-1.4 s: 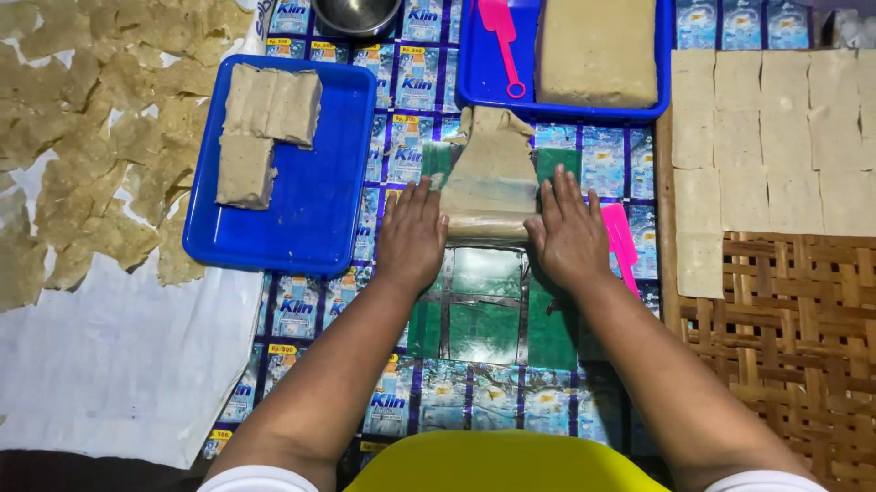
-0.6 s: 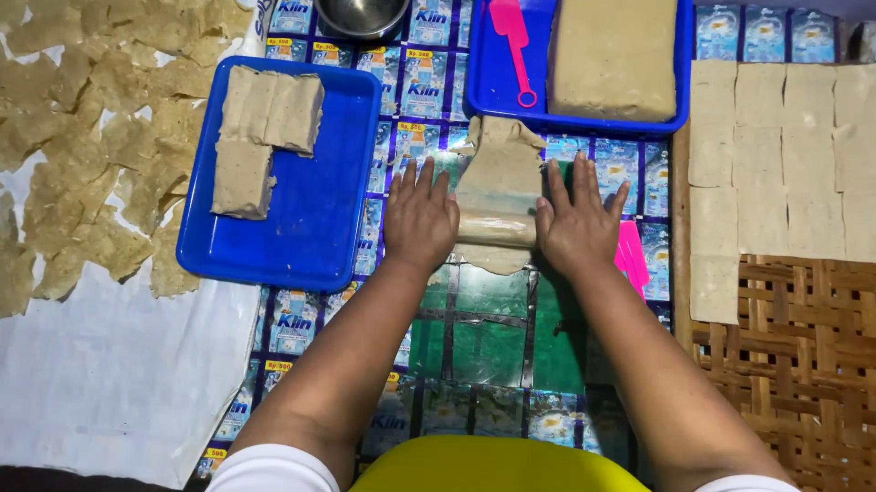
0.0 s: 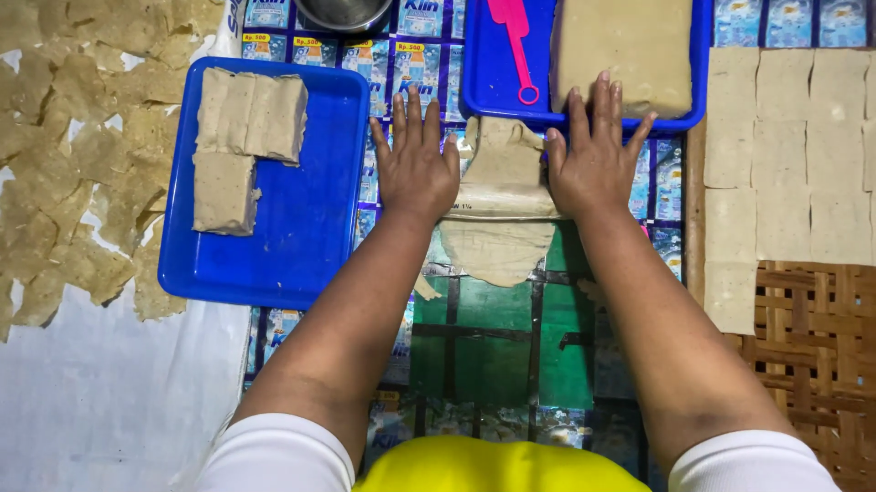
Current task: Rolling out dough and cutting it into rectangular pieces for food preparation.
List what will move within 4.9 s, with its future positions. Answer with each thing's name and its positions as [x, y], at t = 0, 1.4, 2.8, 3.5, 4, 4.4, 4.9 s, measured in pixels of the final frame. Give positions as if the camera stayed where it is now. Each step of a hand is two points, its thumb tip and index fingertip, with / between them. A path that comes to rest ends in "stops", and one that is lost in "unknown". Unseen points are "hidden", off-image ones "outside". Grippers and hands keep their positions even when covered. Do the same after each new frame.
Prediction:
plastic-wrapped rolling pin: [502, 202] [503, 254] [504, 241] [513, 382] stops
pink plastic spatula: [656, 301] [656, 301] [656, 301] [664, 307] [673, 286] [661, 248] [623, 241]
rolled sheet of dough: [501, 200] [509, 210] [508, 225] [515, 237] stops
left hand: [452, 140]/[431, 101] [456, 240]/[443, 201] [458, 217]/[447, 174] [456, 370]/[467, 342] [470, 385]/[462, 345] stops
right hand: [553, 137]/[577, 92] [551, 236]/[585, 191] [543, 218]/[564, 166] [663, 314]/[675, 289] [621, 277]/[635, 273] [607, 246]/[615, 244] [575, 244]/[580, 240]

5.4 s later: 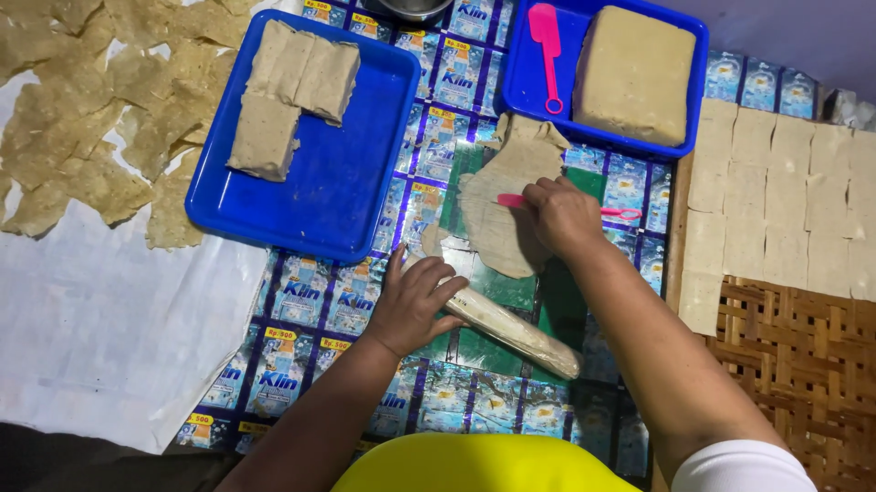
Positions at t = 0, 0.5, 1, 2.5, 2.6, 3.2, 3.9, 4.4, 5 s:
plastic-wrapped rolling pin: [495, 321] [501, 324] [502, 324] [434, 200] [440, 200] [435, 209] stops
pink plastic spatula: [565, 206] [585, 217] [627, 264] [555, 344] [555, 338] [563, 279] [490, 320] [497, 275] [601, 322]
left hand: [462, 322]/[463, 280] [465, 325]/[467, 283] [469, 329]/[469, 285] [448, 271]/[427, 224] [447, 274]/[439, 233] [448, 297]/[438, 248] stops
right hand: [528, 205]/[531, 205] [545, 212]/[549, 209] [586, 276]/[590, 264] [551, 315]/[564, 319] [552, 311]/[567, 315] [559, 246]/[575, 250] [488, 288]/[502, 290] [497, 241]/[513, 245] [603, 324]/[584, 294]

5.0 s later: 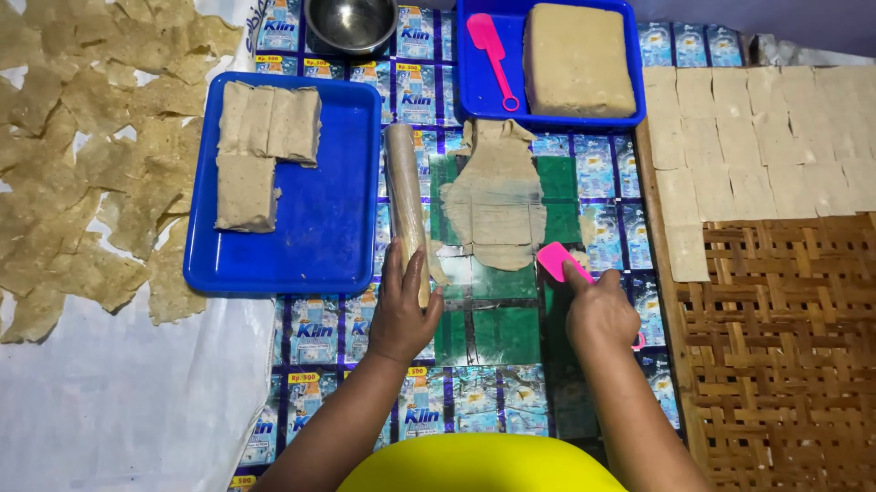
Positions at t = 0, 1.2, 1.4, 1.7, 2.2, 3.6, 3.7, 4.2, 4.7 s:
plastic-wrapped rolling pin: [407, 213] [416, 234] [419, 235] [417, 235] [413, 229] [413, 218] [413, 219] [416, 221] [426, 224]
pink plastic spatula: [586, 290] [528, 311] [497, 309] [518, 318] [534, 262] [563, 170] [568, 176] [575, 207] [539, 269]
rolled sheet of dough: [495, 194] [495, 194] [505, 198] [512, 206] [506, 195] [497, 175] [499, 177] [504, 178] [526, 172]
left hand: [439, 291]/[419, 249] [432, 311]/[421, 267] [433, 311]/[424, 268] [435, 309]/[423, 266] [431, 307]/[420, 263] [430, 299]/[420, 257] [430, 299]/[420, 257] [428, 299]/[423, 260] [488, 280]/[493, 255]
right hand: [588, 292]/[566, 267] [528, 309]/[525, 315] [511, 325]/[514, 313] [517, 313]/[519, 312] [537, 266]/[540, 263] [554, 176]/[558, 161] [556, 178]/[567, 157] [561, 206]/[572, 207] [543, 256]/[545, 268]

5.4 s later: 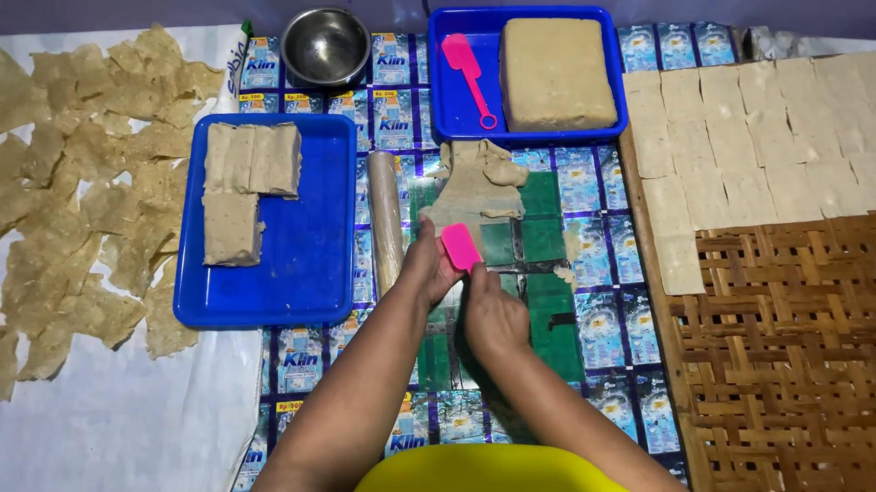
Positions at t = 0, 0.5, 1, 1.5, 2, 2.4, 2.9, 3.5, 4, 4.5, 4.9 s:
pink plastic spatula: [476, 273] [519, 274] [532, 286] [516, 272] [516, 272] [516, 272] [516, 272] [516, 272] [496, 272] [509, 280] [473, 269]
thin rectangular dough piece: [449, 254] [459, 245] [529, 277] [646, 327] [704, 241] [702, 252] [693, 251] [712, 266] stops
left hand: [424, 214]/[466, 229] [459, 232]/[454, 226] [519, 251]/[522, 247] [590, 332]/[587, 309] [588, 363]/[593, 332] [589, 366]/[593, 332] [587, 364]/[591, 332] [572, 341]/[572, 339] [420, 302]/[416, 286] [395, 305]/[397, 283] [393, 307]/[394, 285]
right hand: [481, 292]/[484, 273] [511, 288]/[526, 265] [572, 259]/[527, 258] [696, 311]/[655, 306] [758, 245]/[728, 234] [754, 260]/[723, 248] [739, 253]/[714, 250] [644, 290]/[645, 288] [499, 294]/[515, 280] [516, 284]/[495, 272] [477, 277]/[461, 263]

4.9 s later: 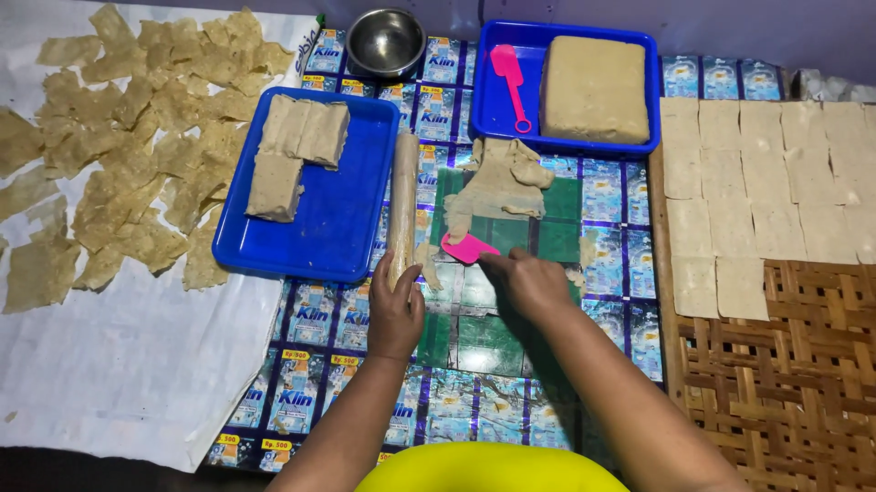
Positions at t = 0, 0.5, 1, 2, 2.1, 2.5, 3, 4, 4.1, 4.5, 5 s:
plastic-wrapped rolling pin: [402, 215] [402, 215] [405, 220] [406, 221] [408, 220] [410, 213] [410, 204] [492, 225] [514, 218] [507, 173] [501, 190]
pink plastic spatula: [495, 260] [518, 248] [481, 279] [529, 243] [540, 229] [586, 185] [564, 181] [571, 304] stops
rolled sheet of dough: [498, 183] [509, 182] [509, 182] [510, 183] [512, 181] [511, 183] [505, 179] [510, 167] [510, 167] [509, 170] [504, 182]
left hand: [414, 288]/[418, 267] [413, 289]/[417, 269] [413, 292]/[393, 263] [413, 293]/[384, 262] [415, 293]/[387, 261] [416, 286]/[392, 255] [420, 282]/[396, 251] [445, 274]/[442, 223] [471, 265]/[484, 221] [490, 174]/[480, 165] [467, 163]/[459, 180]
right hand: [499, 270]/[484, 255] [521, 257]/[518, 246] [494, 307]/[485, 275] [534, 252]/[533, 236] [553, 240]/[548, 229] [591, 185]/[589, 178] [579, 186]/[562, 177] [586, 247]/[587, 236] [579, 197]/[586, 185] [544, 156]/[553, 164] [541, 175]/[547, 187]

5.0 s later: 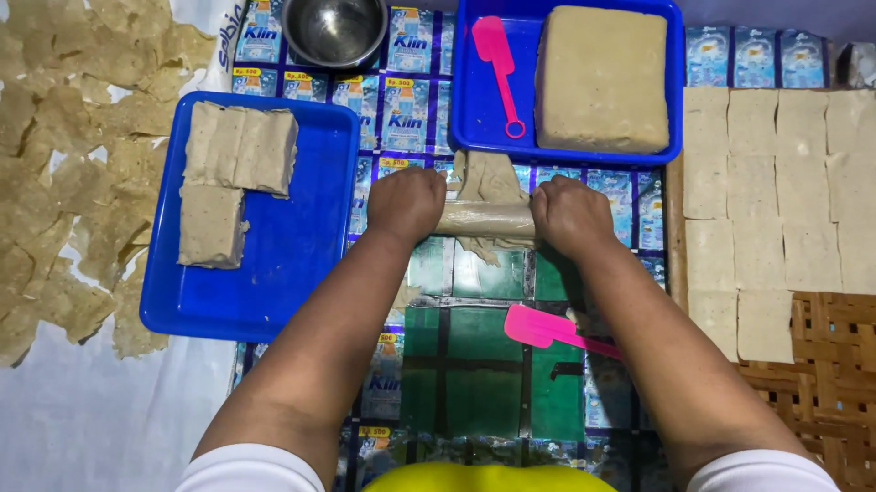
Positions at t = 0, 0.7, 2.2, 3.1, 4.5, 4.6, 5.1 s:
plastic-wrapped rolling pin: [486, 220] [488, 231] [484, 229] [485, 325] [479, 302] [480, 301] [469, 306]
rolled sheet of dough: [490, 205] [489, 205] [485, 225] [487, 263] [478, 223] stops
left hand: [442, 176]/[433, 192] [442, 197]/[429, 152] [442, 185]/[427, 145] [435, 320]/[432, 304] [425, 297]/[429, 281] stops
right hand: [537, 191]/[543, 202] [536, 192]/[553, 139] [528, 182]/[549, 138] [541, 308]/[542, 296] [450, 157]/[446, 153] [453, 149]/[439, 144] [506, 251]/[506, 249]

